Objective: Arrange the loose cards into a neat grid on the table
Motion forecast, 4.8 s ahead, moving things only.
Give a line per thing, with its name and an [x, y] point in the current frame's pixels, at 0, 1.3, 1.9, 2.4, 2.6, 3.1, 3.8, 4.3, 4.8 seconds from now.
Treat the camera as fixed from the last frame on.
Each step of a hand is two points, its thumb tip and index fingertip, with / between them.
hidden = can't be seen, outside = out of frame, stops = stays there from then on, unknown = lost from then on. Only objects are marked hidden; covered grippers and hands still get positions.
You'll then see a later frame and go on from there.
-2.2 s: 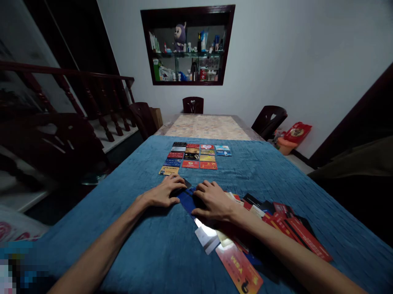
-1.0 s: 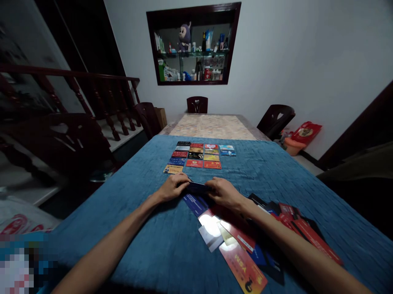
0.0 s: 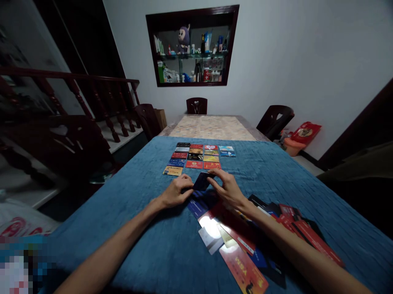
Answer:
dark blue card: [202, 181] [197, 182] [196, 179] [192, 177] [189, 173] [177, 161] stops
left hand: [192, 191]/[194, 194] [189, 181]/[191, 181] [187, 181]/[190, 173] [185, 184]/[190, 169] [181, 180]/[187, 166] [170, 166]/[175, 159] [169, 165]/[174, 161] stops
right hand: [208, 178]/[204, 176] [204, 188]/[199, 177] [205, 185]/[203, 173] [202, 184]/[199, 171] [198, 182]/[196, 168] [187, 168]/[184, 160] [183, 167]/[183, 163] stops

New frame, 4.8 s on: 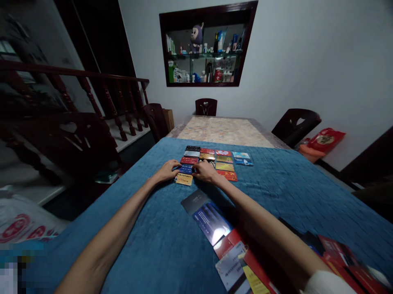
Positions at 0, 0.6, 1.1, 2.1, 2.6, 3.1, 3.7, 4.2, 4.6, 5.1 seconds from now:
black card: [194, 201] [194, 201] [194, 201] [193, 202] [191, 202] [193, 200] [193, 191] [191, 188] [191, 183] [194, 179]
left hand: [178, 171]/[183, 168] [181, 171]/[184, 170] [190, 192]/[195, 190] [192, 210]/[192, 201] [190, 213]/[191, 203] [183, 206]/[186, 206] [181, 190]/[185, 193] [182, 188]/[189, 186] [181, 182]/[187, 179] [184, 184]/[190, 172]
right hand: [193, 174]/[192, 170] [197, 179]/[194, 175] [200, 195]/[195, 190] [202, 200]/[194, 194] [200, 200]/[194, 195] [202, 198]/[195, 195] [205, 194]/[198, 186] [203, 195]/[195, 180] [203, 188]/[195, 174] [206, 184]/[199, 171]

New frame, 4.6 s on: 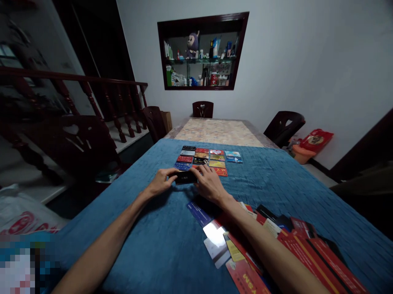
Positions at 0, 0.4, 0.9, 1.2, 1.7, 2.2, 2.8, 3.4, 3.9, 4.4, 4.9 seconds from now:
black card: [185, 177] [187, 173] [201, 178] [215, 178] [233, 171] [235, 165] [237, 163] [238, 163] [239, 164] stops
left hand: [177, 176]/[182, 174] [179, 178]/[184, 167] [190, 185]/[196, 171] [204, 186]/[210, 173] [225, 177]/[228, 169] [228, 169]/[229, 164] [230, 167]/[230, 163] [230, 167]/[230, 165] [230, 167]/[232, 167] [229, 167]/[232, 167] [244, 177]/[248, 175]
right hand: [196, 182]/[189, 170] [199, 178]/[192, 167] [210, 186]/[204, 171] [226, 187]/[218, 172] [240, 177]/[236, 166] [241, 171]/[239, 162] [242, 170]/[240, 162] [242, 169]/[240, 163] [242, 169]/[239, 164] [248, 171]/[244, 166] [265, 180]/[260, 178]

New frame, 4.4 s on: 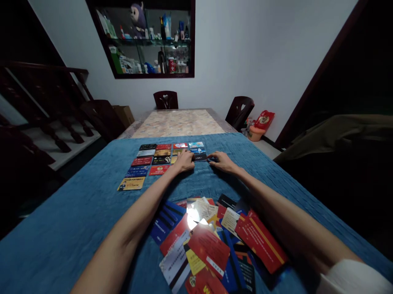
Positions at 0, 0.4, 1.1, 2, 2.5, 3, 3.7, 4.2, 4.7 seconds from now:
red card with lines of text: [261, 241] [261, 241] [267, 241] [214, 203] [204, 202] [203, 198] [201, 190] [200, 184] [206, 187]
left hand: [192, 163]/[195, 162] [204, 172]/[208, 168] [276, 264]/[277, 241] [208, 210]/[211, 203] [191, 205]/[202, 204] [192, 201]/[199, 202] [193, 188]/[194, 192] [192, 185]/[197, 187] [197, 187]/[201, 182]
right hand: [210, 163]/[206, 158] [224, 170]/[220, 168] [224, 175]/[219, 174] [213, 192]/[210, 191] [212, 199]/[208, 196] [208, 195]/[204, 192] [204, 202]/[203, 200] [208, 189]/[206, 189] [209, 184]/[206, 184]

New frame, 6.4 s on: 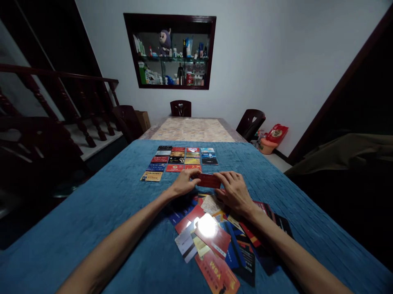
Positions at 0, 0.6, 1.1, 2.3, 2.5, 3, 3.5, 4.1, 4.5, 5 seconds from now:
red card with lines of text: [209, 181] [209, 180] [203, 176] [179, 146] stops
left hand: [199, 181]/[203, 179] [198, 182]/[206, 175] [194, 182]/[201, 169] [173, 149]/[176, 145] [173, 150]/[176, 148] [172, 152]/[178, 149] [172, 152]/[178, 150] [175, 155]/[182, 153] [178, 173]/[184, 170] [202, 213]/[209, 208]
right hand: [217, 186]/[213, 175] [218, 186]/[214, 175] [210, 182]/[207, 170] [184, 148]/[184, 147] [185, 149]/[184, 148] [184, 151]/[183, 150] [184, 151]/[183, 151] [187, 152]/[184, 151] [190, 159]/[186, 157] [200, 176]/[195, 174]

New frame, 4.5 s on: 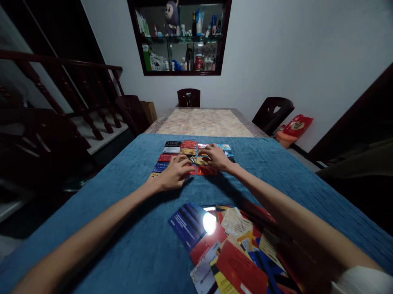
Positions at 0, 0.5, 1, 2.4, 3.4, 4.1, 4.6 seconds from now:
red card with white strip: [241, 266] [241, 266] [236, 258] [213, 213] [208, 201] [208, 197] [206, 196]
left hand: [190, 176]/[197, 173] [225, 238]/[234, 230] [222, 265]/[234, 253] [203, 211]/[208, 210] [194, 203]/[206, 196] [193, 201]/[205, 192] [191, 200]/[203, 190]
right hand: [203, 158]/[198, 155] [216, 181]/[210, 177] [222, 197]/[216, 192] [221, 215]/[213, 212] [225, 206]/[212, 194] [221, 208]/[213, 191] [221, 205]/[214, 191]

